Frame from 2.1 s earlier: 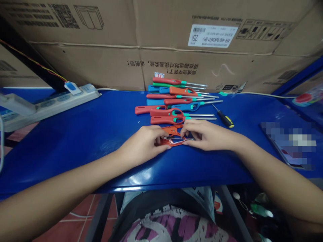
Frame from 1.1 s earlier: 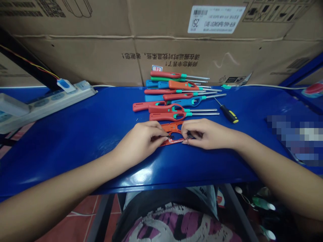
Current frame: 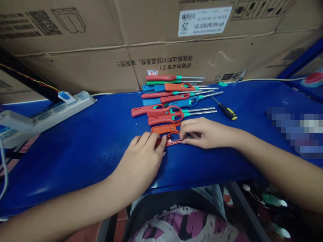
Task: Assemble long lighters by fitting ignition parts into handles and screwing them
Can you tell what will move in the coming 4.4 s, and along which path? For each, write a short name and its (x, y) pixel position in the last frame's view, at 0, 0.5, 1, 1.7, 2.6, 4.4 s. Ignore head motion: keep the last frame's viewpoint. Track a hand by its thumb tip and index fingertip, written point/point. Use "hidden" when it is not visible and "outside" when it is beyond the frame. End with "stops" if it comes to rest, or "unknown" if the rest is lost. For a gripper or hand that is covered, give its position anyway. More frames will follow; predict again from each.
left hand: (162, 152)/(166, 139) (161, 149)/(164, 142) (162, 150)/(173, 144) stops
right hand: (185, 142)/(184, 143) (183, 140)/(183, 141) (182, 140)/(184, 141) (183, 141)/(186, 143) (184, 141)/(185, 143) (223, 86)/(222, 83)

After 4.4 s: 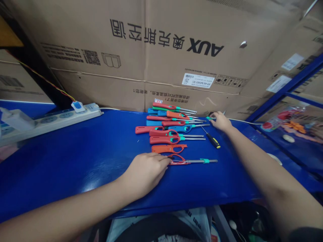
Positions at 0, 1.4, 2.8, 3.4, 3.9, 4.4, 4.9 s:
teal plastic trigger: (209, 118) (198, 151) (196, 151) (178, 159) (176, 161) stops
right hand: (210, 120)/(209, 118) (199, 153)/(197, 150) (200, 151)/(199, 147) (186, 160)/(186, 163) (184, 162)/(183, 164) (187, 162)/(183, 166) (184, 163)/(185, 167)

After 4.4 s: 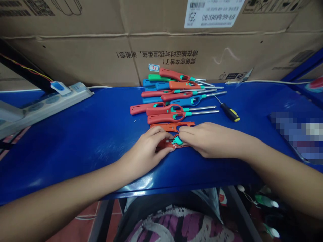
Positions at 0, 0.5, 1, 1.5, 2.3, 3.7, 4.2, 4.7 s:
small metal igniter with wire: hidden hidden hidden hidden hidden hidden (172, 119) (172, 127)
left hand: (173, 148)/(174, 143) (174, 148)/(178, 139) (174, 149)/(177, 141) (174, 150)/(179, 141) (168, 154)/(177, 144) (167, 147)/(176, 140) (176, 145)/(178, 114) (169, 137)/(173, 130)
right hand: (192, 141)/(188, 145) (189, 143)/(190, 147) (187, 144)/(190, 147) (183, 148)/(188, 148) (182, 146)/(189, 146) (227, 89)/(230, 85) (173, 129)/(174, 123) (174, 136)/(168, 121)

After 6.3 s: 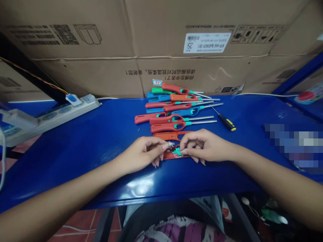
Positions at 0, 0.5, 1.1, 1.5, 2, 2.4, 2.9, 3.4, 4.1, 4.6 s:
small metal igniter with wire: (171, 145) (170, 147) (171, 148) (172, 148) (173, 149) (173, 150) (173, 147) (173, 147) (175, 147) (169, 153)
left hand: (170, 146)/(170, 153) (171, 149)/(172, 155) (171, 150)/(172, 155) (172, 150)/(173, 153) (172, 151)/(175, 154) (173, 152)/(169, 163) (173, 149)/(171, 159) (173, 150)/(173, 159) (173, 151)/(173, 152) (166, 155)/(168, 154)
right hand: (181, 153)/(181, 152) (180, 150)/(174, 149) (178, 149)/(179, 150) (179, 149)/(179, 151) (178, 149)/(179, 152) (178, 149)/(178, 153) (177, 145)/(179, 146) (177, 146)/(180, 149) (177, 143)/(180, 146) (179, 137)/(180, 142)

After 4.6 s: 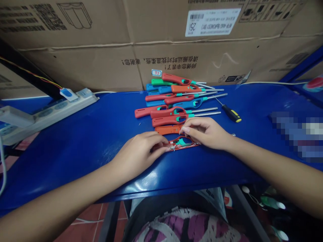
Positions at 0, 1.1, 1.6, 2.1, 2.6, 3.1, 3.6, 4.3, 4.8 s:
orange handle cover half: (172, 130) (172, 130) (172, 130) (172, 130) (172, 130) (172, 130) (172, 130) (175, 129) (178, 128)
left hand: (169, 149)/(171, 148) (165, 152)/(169, 153) (167, 150)/(167, 144) (171, 152)/(174, 147) (169, 153)/(182, 147) (169, 152)/(181, 148) (169, 152)/(182, 146) (162, 152)/(166, 149) (165, 142)/(174, 129)
right hand: (182, 130)/(183, 135) (185, 153)/(173, 150) (190, 148)/(186, 145) (190, 147)/(189, 148) (193, 144)/(189, 145) (194, 143)/(188, 145) (191, 143)/(188, 144) (193, 133)/(192, 132) (191, 125)/(190, 126)

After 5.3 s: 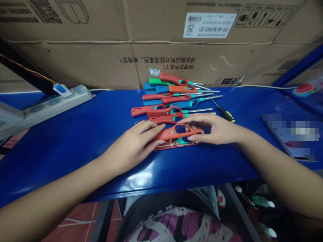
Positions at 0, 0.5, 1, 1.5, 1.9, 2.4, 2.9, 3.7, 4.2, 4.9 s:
orange handle cover half: (173, 133) (175, 138) (168, 127) (166, 130) stops
left hand: (161, 141)/(167, 129) (163, 146)/(168, 137) (158, 135)/(160, 127) (162, 139)/(166, 131) (167, 153)/(178, 145) (166, 150)/(179, 144) (164, 147)/(179, 144) (165, 148)/(181, 145) (164, 148)/(180, 145) (167, 148)/(176, 141)
right hand: (189, 138)/(179, 127) (191, 142)/(177, 132) (188, 139)/(186, 121) (189, 142)/(186, 143) (189, 141)/(185, 143) (188, 142)/(184, 144) (188, 143)/(184, 146) (187, 143)/(184, 146) (186, 143)/(185, 147) (186, 134)/(179, 129)

